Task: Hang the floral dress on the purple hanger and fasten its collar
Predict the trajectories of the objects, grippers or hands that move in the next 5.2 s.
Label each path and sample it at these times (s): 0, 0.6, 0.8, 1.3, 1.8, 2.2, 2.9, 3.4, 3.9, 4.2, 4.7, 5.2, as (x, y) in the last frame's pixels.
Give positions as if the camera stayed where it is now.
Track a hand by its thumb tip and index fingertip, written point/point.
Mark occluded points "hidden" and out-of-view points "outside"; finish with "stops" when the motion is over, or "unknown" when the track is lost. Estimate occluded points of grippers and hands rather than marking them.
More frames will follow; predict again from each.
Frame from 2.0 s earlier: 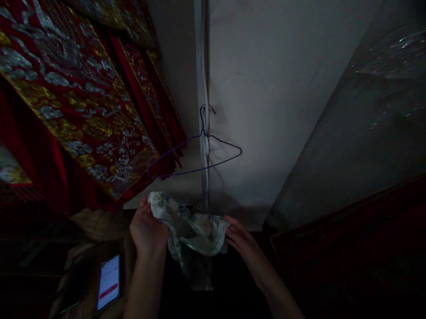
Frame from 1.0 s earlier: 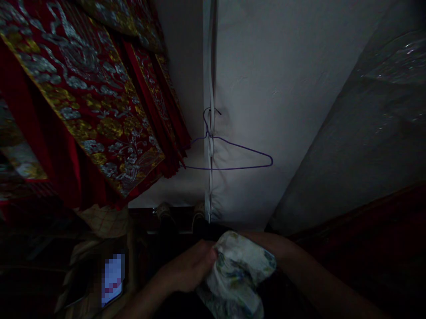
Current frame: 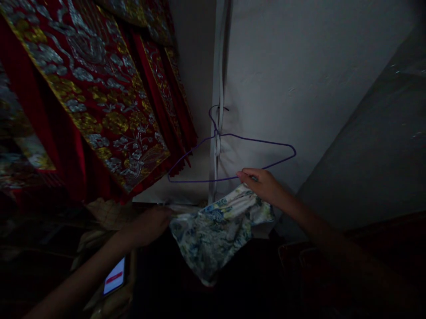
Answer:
white dress with blue flowers: (214, 230) (203, 213) (213, 208) (221, 195) (213, 204) (221, 203) (161, 248) (203, 196) (205, 204) (205, 208) stops
purple wire hanger: (225, 155) (224, 151) (220, 147) (218, 136) (214, 140) (175, 145) (174, 185) (220, 139) (226, 149) stops
left hand: (173, 220)/(174, 223) (176, 159)/(187, 152) (177, 158)/(187, 153) (174, 146)/(174, 152) (183, 147)/(180, 145) (179, 146)/(180, 149) (215, 170)/(222, 176) (182, 194)/(183, 191) (191, 228)/(190, 220) (193, 239)/(194, 230) (202, 244)/(206, 237) (196, 245)/(198, 234)
right hand: (238, 173)/(245, 185) (241, 206)/(237, 166) (261, 176)/(272, 144) (270, 154)/(264, 166) (280, 155)/(258, 159) (286, 148)/(241, 171) (210, 203)/(218, 171) (250, 168)/(261, 137) (222, 233)/(216, 239) (226, 239)/(219, 234) (232, 245)/(224, 233) (235, 249)/(225, 247)

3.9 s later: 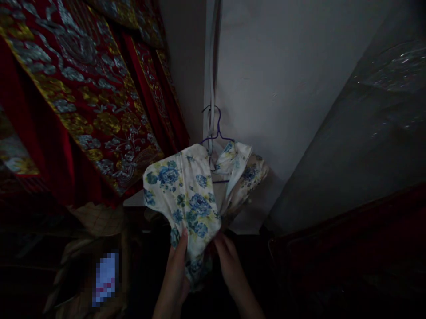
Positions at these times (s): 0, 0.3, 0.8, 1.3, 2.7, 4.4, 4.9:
white dress with blue flowers: (198, 202) (199, 207) (202, 205) (201, 207) (206, 192) (213, 218) (229, 217)
left hand: (185, 226)/(184, 219) (188, 237)/(189, 229) (197, 241)/(200, 234) (191, 243)/(192, 232) (222, 215)/(223, 212) (240, 249)/(256, 247) (207, 237)/(208, 243)
right hand: (216, 229)/(210, 235) (219, 234)/(212, 230) (225, 239)/(218, 229) (228, 242)/(218, 242) (224, 156)/(220, 167) (228, 249)/(212, 233) (249, 171)/(246, 160)

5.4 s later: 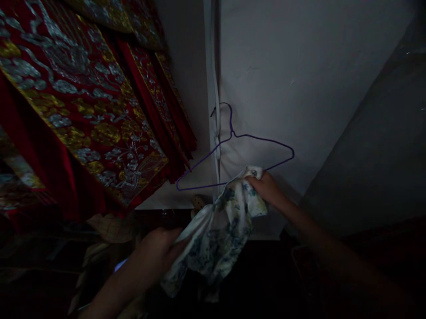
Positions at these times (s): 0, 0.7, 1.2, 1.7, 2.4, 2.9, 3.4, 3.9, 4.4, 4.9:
white dress with blue flowers: (216, 232) (229, 230) (240, 208) (230, 208) (231, 305) (202, 237) (225, 211) (225, 203) stops
purple wire hanger: (233, 157) (231, 160) (217, 140) (219, 143) (204, 205) (188, 171) (218, 153) stops
left hand: (186, 237)/(184, 250) (178, 175)/(190, 162) (175, 149)/(174, 148) (190, 154)/(186, 161) (236, 236)/(231, 232) (163, 175)/(159, 161) (218, 224)/(222, 210) (233, 245)/(237, 245) (230, 250)/(233, 245) (232, 249)/(232, 257)
right hand: (244, 178)/(245, 181) (266, 200)/(261, 168) unknown

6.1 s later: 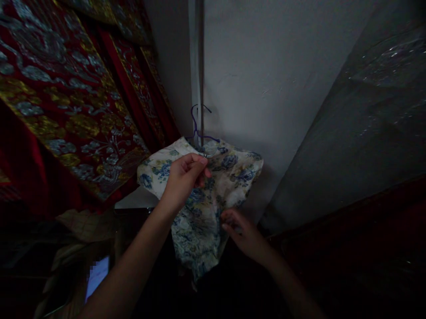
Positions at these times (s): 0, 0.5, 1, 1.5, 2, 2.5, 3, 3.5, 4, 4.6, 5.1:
white dress with blue flowers: (201, 199) (199, 207) (206, 206) (215, 194) (201, 203) (164, 230) (185, 253) (189, 218) (192, 219) (196, 217) (212, 197)
purple wire hanger: (199, 139) (199, 139) (199, 139) (199, 139) (199, 139) (199, 139) (199, 139) (199, 139) (210, 160) (210, 158) (200, 143)
left hand: (210, 160)/(207, 165) (200, 163)/(193, 171) (202, 162)/(196, 169) (209, 185)/(205, 189) (171, 157)/(172, 158) (139, 197)/(150, 185) (179, 220)/(182, 192) (165, 232)/(160, 239) (156, 215)/(154, 217) (168, 166)/(176, 163) (150, 151)/(151, 155)
right hand: (222, 224)/(220, 219) (202, 161)/(201, 167) (202, 161)/(206, 170) (274, 135)/(274, 154) (257, 197)/(258, 203) (190, 216)/(184, 221) (175, 209)/(179, 225) (211, 175)/(203, 160) (222, 184)/(221, 186) (233, 191)/(226, 169) (257, 156)/(259, 164)

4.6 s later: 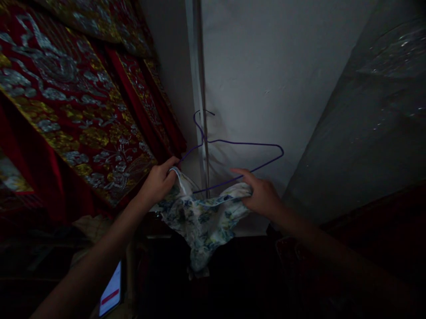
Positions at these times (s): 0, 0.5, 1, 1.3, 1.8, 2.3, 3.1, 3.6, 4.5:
white dress with blue flowers: (203, 222) (218, 200) (211, 199) (215, 188) (140, 264) (194, 200) (197, 202) (197, 202) (195, 198)
purple wire hanger: (214, 161) (203, 147) (202, 148) (195, 140) (144, 191) (224, 153) (208, 157) stops
left hand: (174, 171)/(182, 168) (156, 157)/(157, 161) (159, 175)/(156, 185) (167, 160)/(168, 162) (161, 150)/(182, 173) unknown
right hand: (239, 194)/(231, 171) (262, 158)/(264, 166) (248, 162)/(241, 164) (264, 137)/(253, 145) (201, 215)/(196, 178) (240, 183)/(252, 154) (212, 230)/(217, 233) (225, 231)/(229, 250) (216, 153)/(223, 164)

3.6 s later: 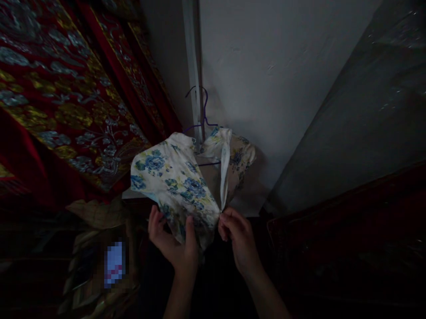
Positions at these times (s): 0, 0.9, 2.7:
white dress with blue flowers: (193, 186) (191, 182) (213, 226)
left hand: (194, 217)/(167, 210) (206, 214)/(202, 212) (210, 216)/(200, 209)
right hand: (220, 213)/(224, 230) (212, 134)/(219, 146) (221, 209)/(206, 215)

